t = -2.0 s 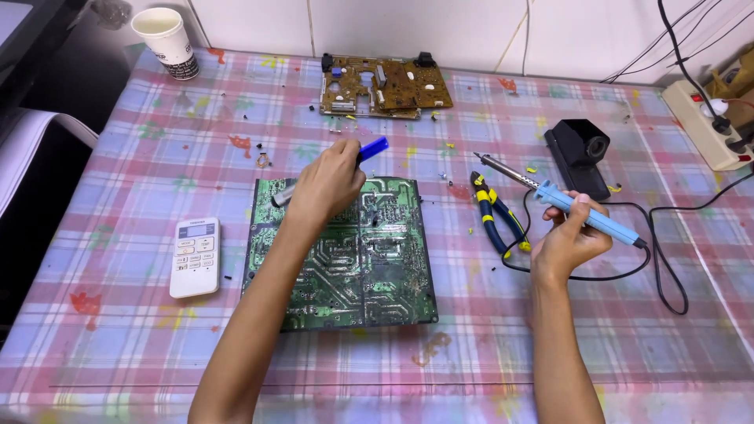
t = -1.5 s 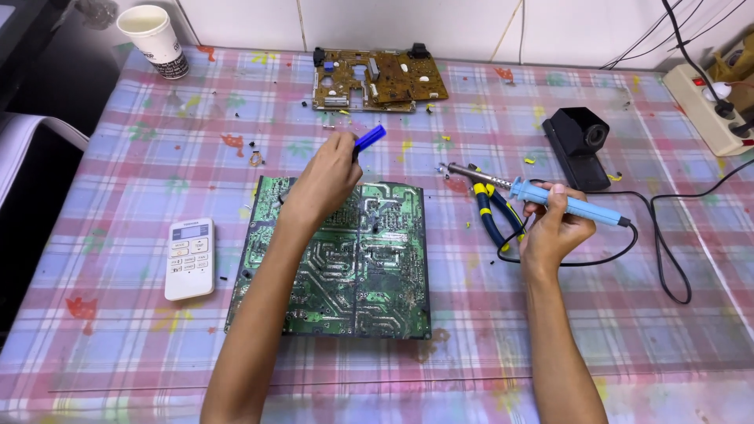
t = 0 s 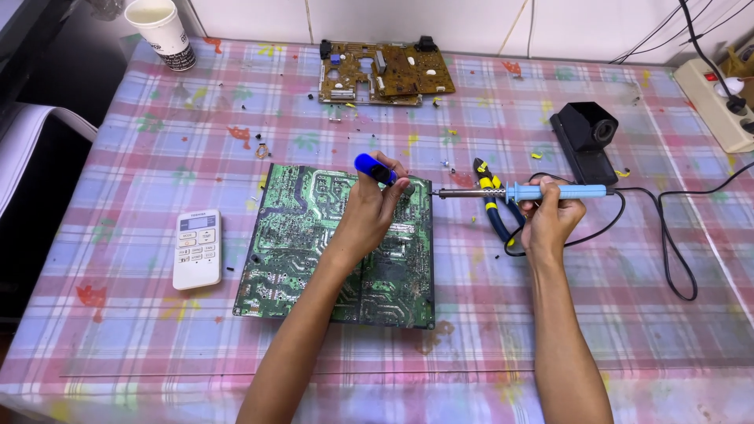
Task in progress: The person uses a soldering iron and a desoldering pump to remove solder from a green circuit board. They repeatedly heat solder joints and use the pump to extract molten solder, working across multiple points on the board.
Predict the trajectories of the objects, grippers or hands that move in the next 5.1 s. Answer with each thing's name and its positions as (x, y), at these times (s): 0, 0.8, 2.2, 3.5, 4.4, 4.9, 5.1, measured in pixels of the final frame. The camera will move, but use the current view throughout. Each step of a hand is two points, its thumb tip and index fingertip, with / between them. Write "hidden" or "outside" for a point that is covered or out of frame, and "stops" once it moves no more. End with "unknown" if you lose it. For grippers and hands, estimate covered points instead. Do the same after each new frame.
light blue soldering iron: (527, 192) (526, 193) (468, 142) (549, 198) (508, 200) stops
blue and silver desoldering pump: (388, 178) (390, 180) (373, 171) (430, 155) (352, 166) stops
left hand: (405, 178)/(393, 167) (409, 181)/(395, 170) (391, 176)/(377, 162) (443, 171)/(439, 146) (370, 166)/(357, 157) stops
right hand: (545, 179)/(538, 186) (544, 178)/(538, 187) (455, 145)/(453, 137) (565, 190)/(559, 196) (520, 189)/(515, 194) stops

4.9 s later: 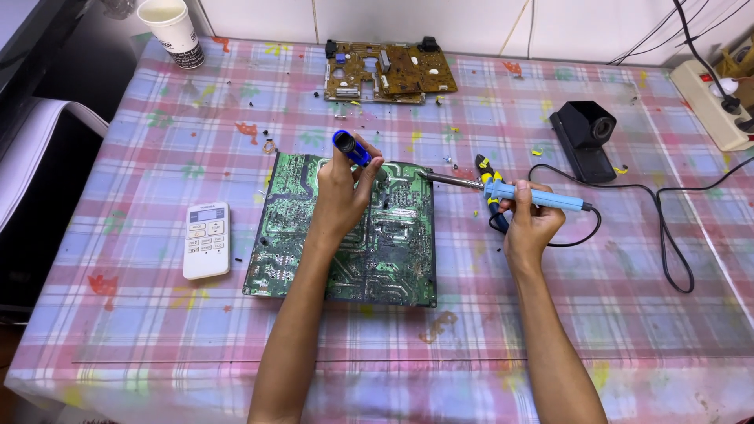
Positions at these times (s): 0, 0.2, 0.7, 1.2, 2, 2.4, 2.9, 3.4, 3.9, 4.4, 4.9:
light blue soldering iron: (507, 191) (506, 191) (497, 142) (468, 110) (459, 105) (461, 108) (466, 108) (468, 107) (498, 141) (506, 176) (528, 185)
blue and silver desoldering pump: (362, 158) (362, 158) (351, 156) (349, 155) (311, 173) (307, 171) (301, 154) (354, 152) (371, 159) (380, 163) (408, 135)
left hand: (377, 159)/(367, 149) (377, 160)/(365, 149) (370, 157)/(357, 147) (368, 158)/(353, 141) (331, 177)/(328, 175) (307, 163)/(323, 168) (315, 150)/(292, 150) (372, 157)/(350, 137) (385, 163)/(371, 149) (388, 165)/(375, 153) (424, 142)/(413, 127)
right hand: (520, 181)/(515, 185) (521, 182)/(515, 186) (498, 121)/(497, 143) (460, 100)/(464, 109) (446, 106)/(450, 107) (449, 109)/(447, 108) (453, 107)/(458, 112) (456, 104)/(464, 111) (493, 130)/(493, 136) (510, 165)/(508, 167) (541, 178)/(538, 179)

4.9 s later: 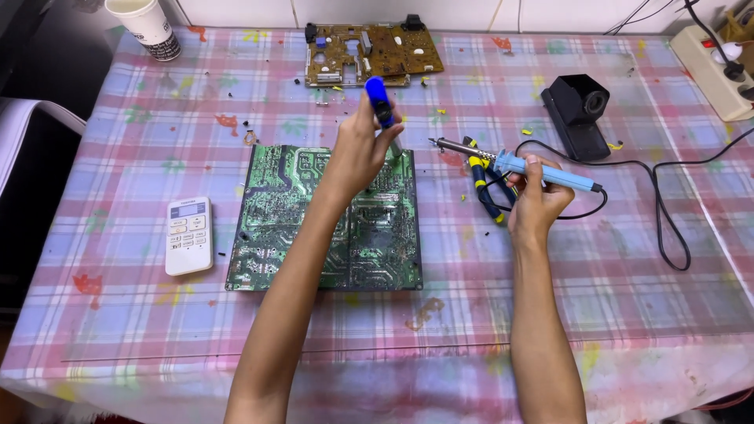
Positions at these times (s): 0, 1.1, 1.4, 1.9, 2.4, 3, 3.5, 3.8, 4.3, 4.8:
light blue soldering iron: (516, 165) (518, 167) (511, 169) (490, 177) (492, 176) (493, 191) (478, 204) (471, 206) (456, 212) (463, 196)
blue and silver desoldering pump: (385, 118) (311, 159) (316, 152) (323, 141) (334, 166) (341, 156) (337, 154) (336, 153) (299, 168) (293, 174)
green circuit board: (329, 216) (329, 219) (330, 233) (328, 223) stops
left hand: (402, 124)/(390, 109) (342, 156)/(338, 159) (343, 146)/(343, 130) (341, 138)/(329, 123) (358, 163)/(343, 152) (358, 162)/(344, 151) (355, 161)/(341, 148) (354, 159)/(340, 146) (331, 172)/(318, 167) (308, 174)/(286, 169)
right hand: (529, 157)/(527, 158) (534, 163)/(530, 163) (526, 162)/(521, 164) (503, 164)/(498, 168) (509, 163)/(503, 169) (505, 185)/(501, 190) (485, 201)/(486, 201) (464, 208)/(468, 207) (448, 208)/(445, 210) (464, 200)/(459, 200)

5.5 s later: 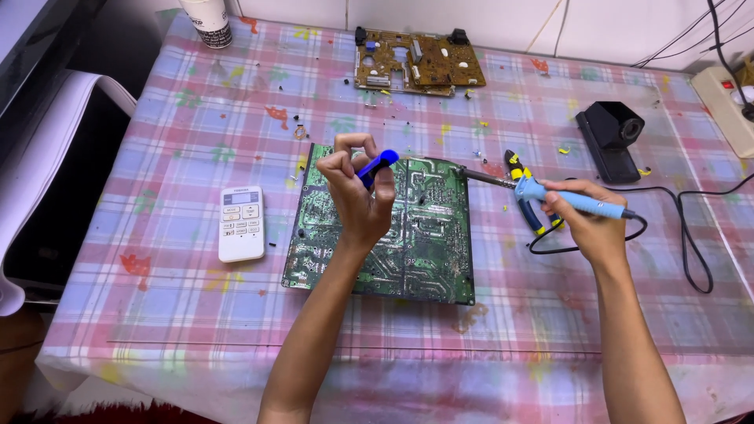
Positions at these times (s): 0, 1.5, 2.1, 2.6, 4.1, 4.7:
light blue soldering iron: (543, 193) (544, 162) (538, 114) (529, 111) (538, 154) (574, 159)
blue and silver desoldering pump: (369, 173) (368, 163) (373, 164) (388, 151) (433, 142) (477, 115)
left hand: (383, 163)/(355, 170) (370, 160)/(335, 172) (377, 159)/(352, 161) (406, 149)/(384, 116) (437, 149)/(425, 129) (481, 132)/(477, 106)
right hand: (548, 194)/(546, 184) (559, 145)/(555, 151) (534, 105)/(537, 105) (520, 106)/(523, 110) (543, 144)/(546, 148) (585, 149)/(586, 152)

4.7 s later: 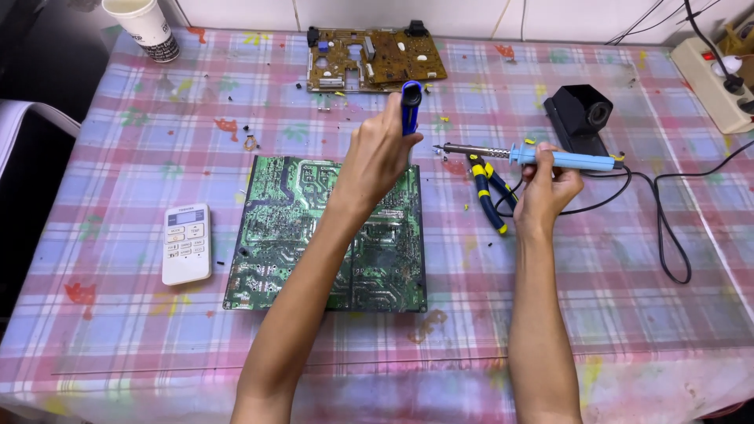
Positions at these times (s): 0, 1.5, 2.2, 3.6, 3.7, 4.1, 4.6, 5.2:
light blue soldering iron: (529, 155) (492, 161) (494, 162) (495, 161) (495, 160) (488, 124) (487, 153) (500, 188)
blue and silver desoldering pump: (409, 120) (324, 175) (288, 182) (334, 164) (333, 163) (333, 161) (319, 160) (318, 161)
left hand: (416, 138)/(406, 111) (355, 187)/(343, 166) (277, 174)/(277, 162) (348, 157)/(331, 142) (350, 159)/(333, 142) (347, 157)/(331, 142) (334, 155)/(315, 140) (333, 154)/(313, 138)
right hand: (539, 144)/(541, 147) (504, 144)/(503, 156) (509, 146)/(509, 152) (510, 147)/(509, 154) (509, 145)/(508, 153) (486, 112)/(489, 117) (491, 137)/(494, 145) (511, 177)/(509, 184)

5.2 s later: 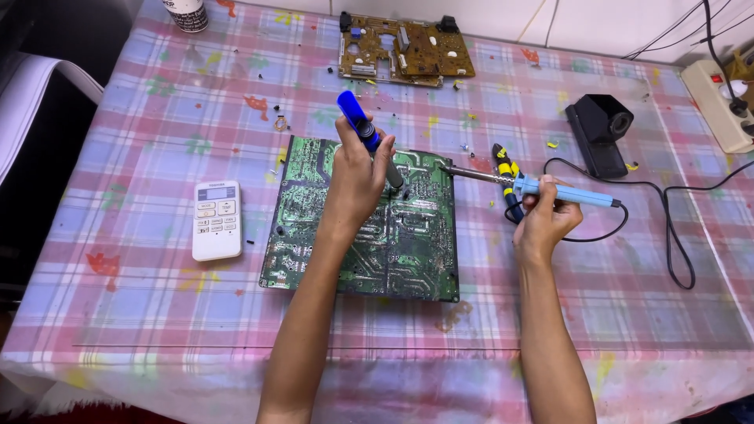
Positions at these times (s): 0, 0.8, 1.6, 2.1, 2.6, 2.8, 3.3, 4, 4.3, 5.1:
light blue soldering iron: (533, 186) (530, 182) (526, 185) (524, 180) (526, 173) (523, 166) stops
blue and silver desoldering pump: (373, 144) (375, 142) (367, 151) (393, 180) (421, 177) (419, 169) (408, 148) (413, 153) stops
left hand: (392, 138)/(370, 120) (393, 136)/(373, 120) (395, 142)/(384, 133) (429, 186)/(422, 208) (441, 173)/(457, 178) (437, 166)/(448, 152) (421, 161)/(409, 133) (427, 165)/(418, 138) stops
right hand: (544, 176)/(542, 183) (543, 174)/(540, 179) (539, 175)/(537, 179) (540, 171)/(537, 176) (538, 160)/(537, 167) (537, 155)/(534, 164) stops

